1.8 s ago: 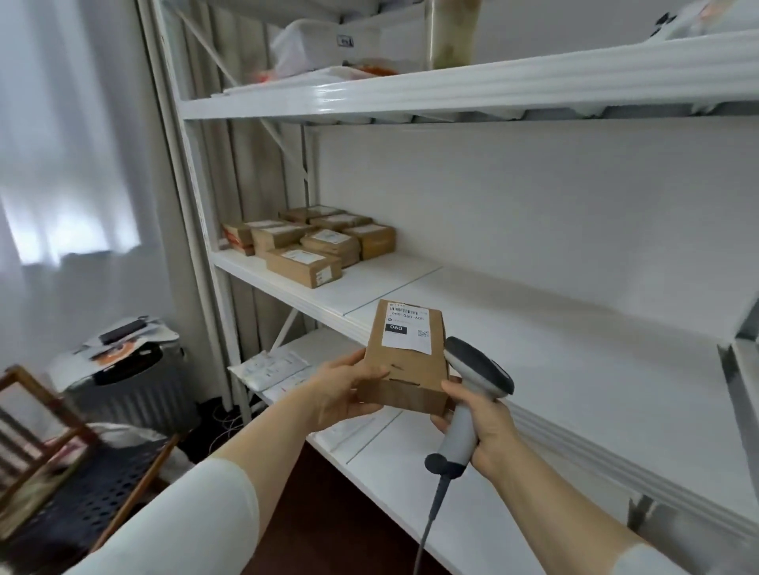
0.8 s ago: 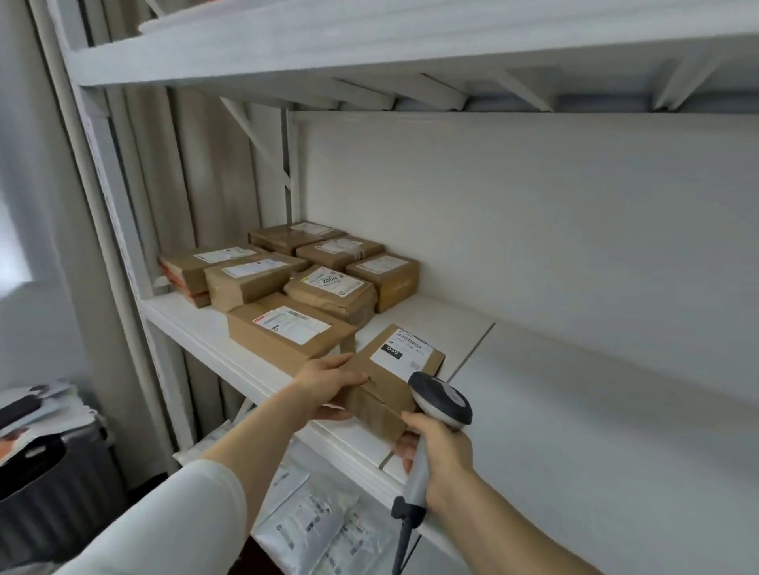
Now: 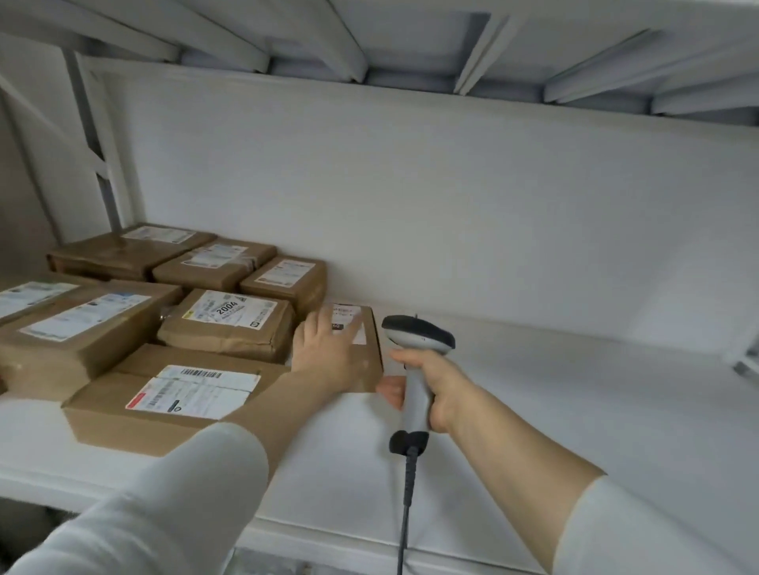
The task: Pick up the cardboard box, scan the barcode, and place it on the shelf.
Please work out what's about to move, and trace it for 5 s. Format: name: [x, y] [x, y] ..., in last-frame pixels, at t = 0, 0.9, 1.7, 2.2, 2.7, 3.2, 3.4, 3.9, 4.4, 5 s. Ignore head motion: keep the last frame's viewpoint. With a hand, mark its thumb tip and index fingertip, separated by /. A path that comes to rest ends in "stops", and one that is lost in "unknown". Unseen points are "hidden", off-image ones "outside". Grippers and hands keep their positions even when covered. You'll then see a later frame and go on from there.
gray handheld barcode scanner: [416, 373] [491, 393] hidden hidden hidden hidden hidden hidden hidden hidden
small cardboard box with white label: [347, 346] [337, 316] stops
left hand: [368, 354]/[356, 305] [389, 360]/[419, 327] unknown
right hand: [381, 358]/[385, 371] [455, 408]/[460, 388] unknown

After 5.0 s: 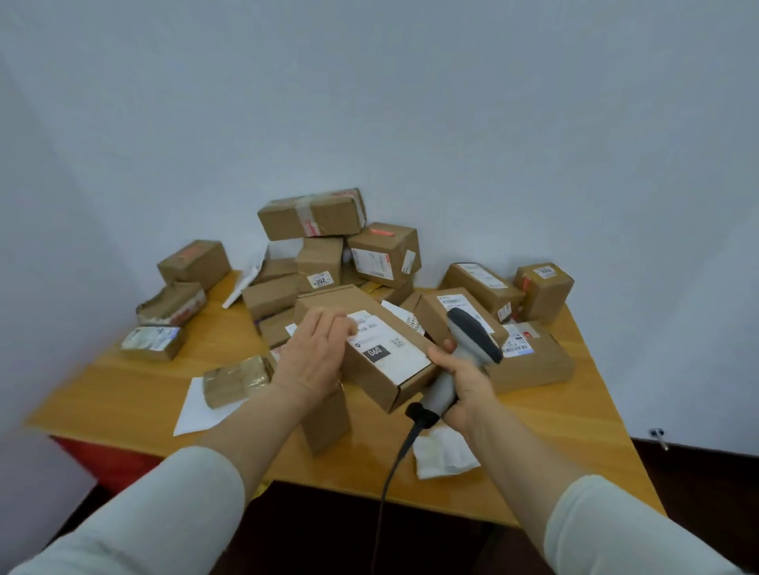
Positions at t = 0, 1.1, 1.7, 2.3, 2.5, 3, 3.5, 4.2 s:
gray handheld barcode scanner: [460, 362] [245, 359] [231, 360] [240, 382] [137, 436] hidden hidden hidden
long flat cardboard box with white label: [365, 344] [143, 312] [132, 317] [84, 366] outside hidden hidden hidden
left hand: [332, 379]/[347, 330] [166, 364]/[132, 344] [151, 370]/[123, 352] [77, 442]/[80, 410] outside unknown
right hand: [417, 356]/[432, 344] [197, 399]/[210, 386] [182, 404]/[198, 396] [178, 409]/[224, 379] [64, 491]/[104, 458] unknown

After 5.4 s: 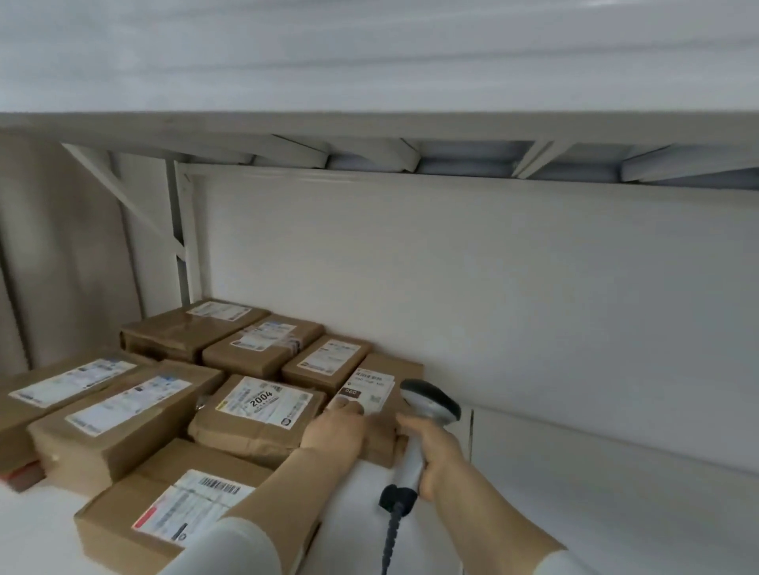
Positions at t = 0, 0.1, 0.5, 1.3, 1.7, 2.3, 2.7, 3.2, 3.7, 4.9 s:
gray handheld barcode scanner: [420, 430] [421, 430] [479, 457] hidden hidden hidden hidden hidden hidden hidden
left hand: [363, 428]/[375, 408] [362, 426]/[374, 408] [382, 421]/[392, 397] unknown
right hand: [385, 423]/[392, 426] [389, 424]/[393, 423] [446, 435]/[444, 444] unknown

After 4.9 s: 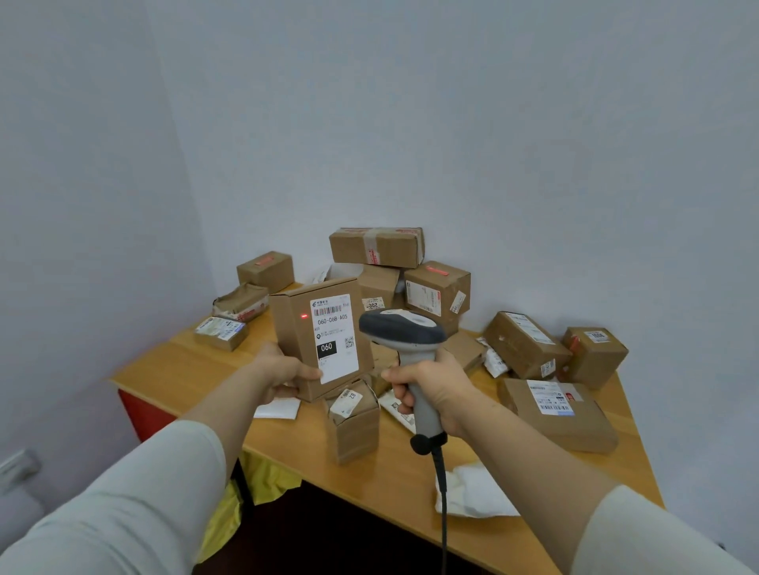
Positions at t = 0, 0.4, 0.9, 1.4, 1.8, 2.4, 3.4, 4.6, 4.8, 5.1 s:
gray handheld barcode scanner: [413, 362] [380, 369] [340, 364] [277, 380] outside hidden hidden hidden hidden hidden
cardboard box with 060 label: [321, 337] [292, 341] [256, 345] [148, 407] outside hidden hidden hidden hidden hidden
left hand: [322, 379]/[307, 355] [290, 386]/[270, 355] [254, 391]/[236, 364] [99, 508]/[101, 459] unknown
right hand: [382, 375]/[392, 378] [349, 382]/[356, 383] [311, 384]/[317, 384] [229, 396]/[252, 381] outside unknown

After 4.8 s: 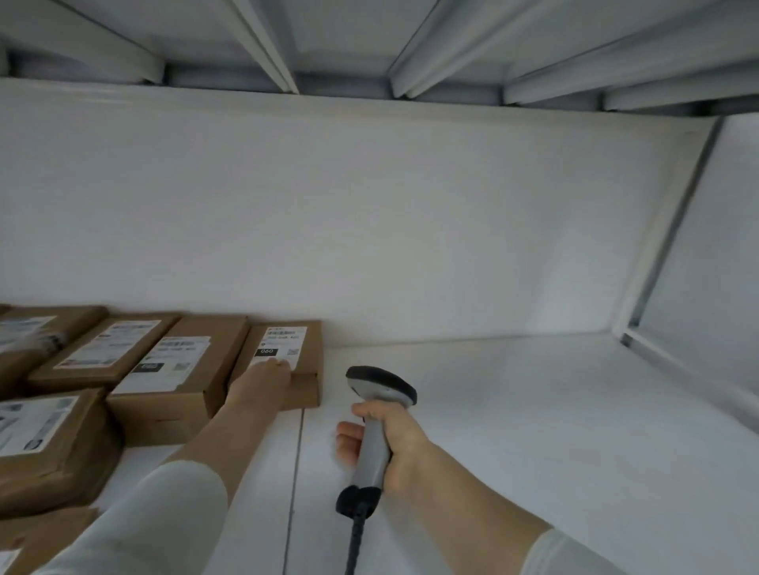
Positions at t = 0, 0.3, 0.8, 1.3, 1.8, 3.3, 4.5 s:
gray handheld barcode scanner: [377, 427] [415, 434] outside hidden hidden hidden hidden
left hand: [270, 377]/[280, 361] [330, 409]/[328, 357] [686, 539]/[657, 491] unknown
right hand: [343, 420]/[341, 426] [386, 399]/[386, 424] outside unknown

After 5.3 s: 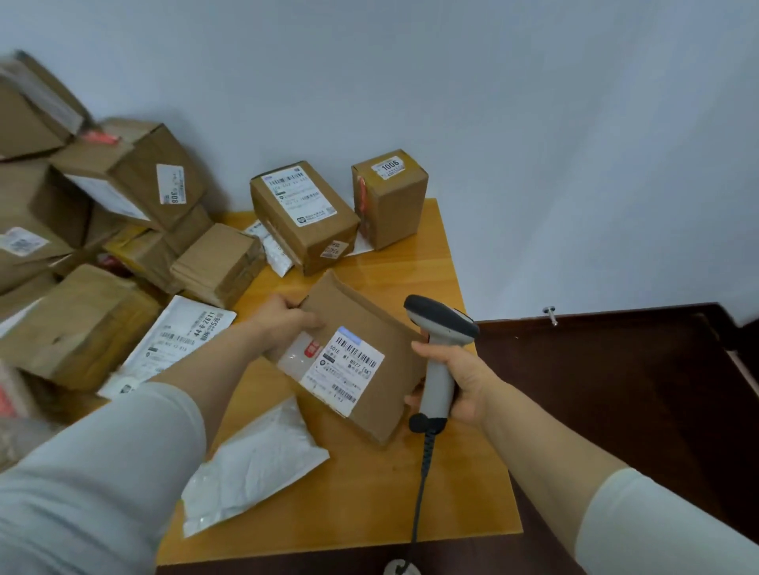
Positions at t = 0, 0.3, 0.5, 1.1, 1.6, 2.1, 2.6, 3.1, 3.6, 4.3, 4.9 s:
gray handheld barcode scanner: [440, 352] [426, 315] [368, 318] [59, 425] outside [40, 384] outside hidden hidden hidden hidden
wide flat cardboard box with red-marked tape: [350, 357] [303, 331] [203, 278] outside outside outside hidden hidden hidden hidden hidden
left hand: [323, 322]/[309, 315] [246, 348]/[252, 320] [151, 318]/[144, 295] outside outside outside unknown
right hand: [403, 349]/[414, 353] [385, 305]/[403, 309] [317, 317]/[341, 315] outside/[15, 482] outside outside/[26, 379] outside unknown

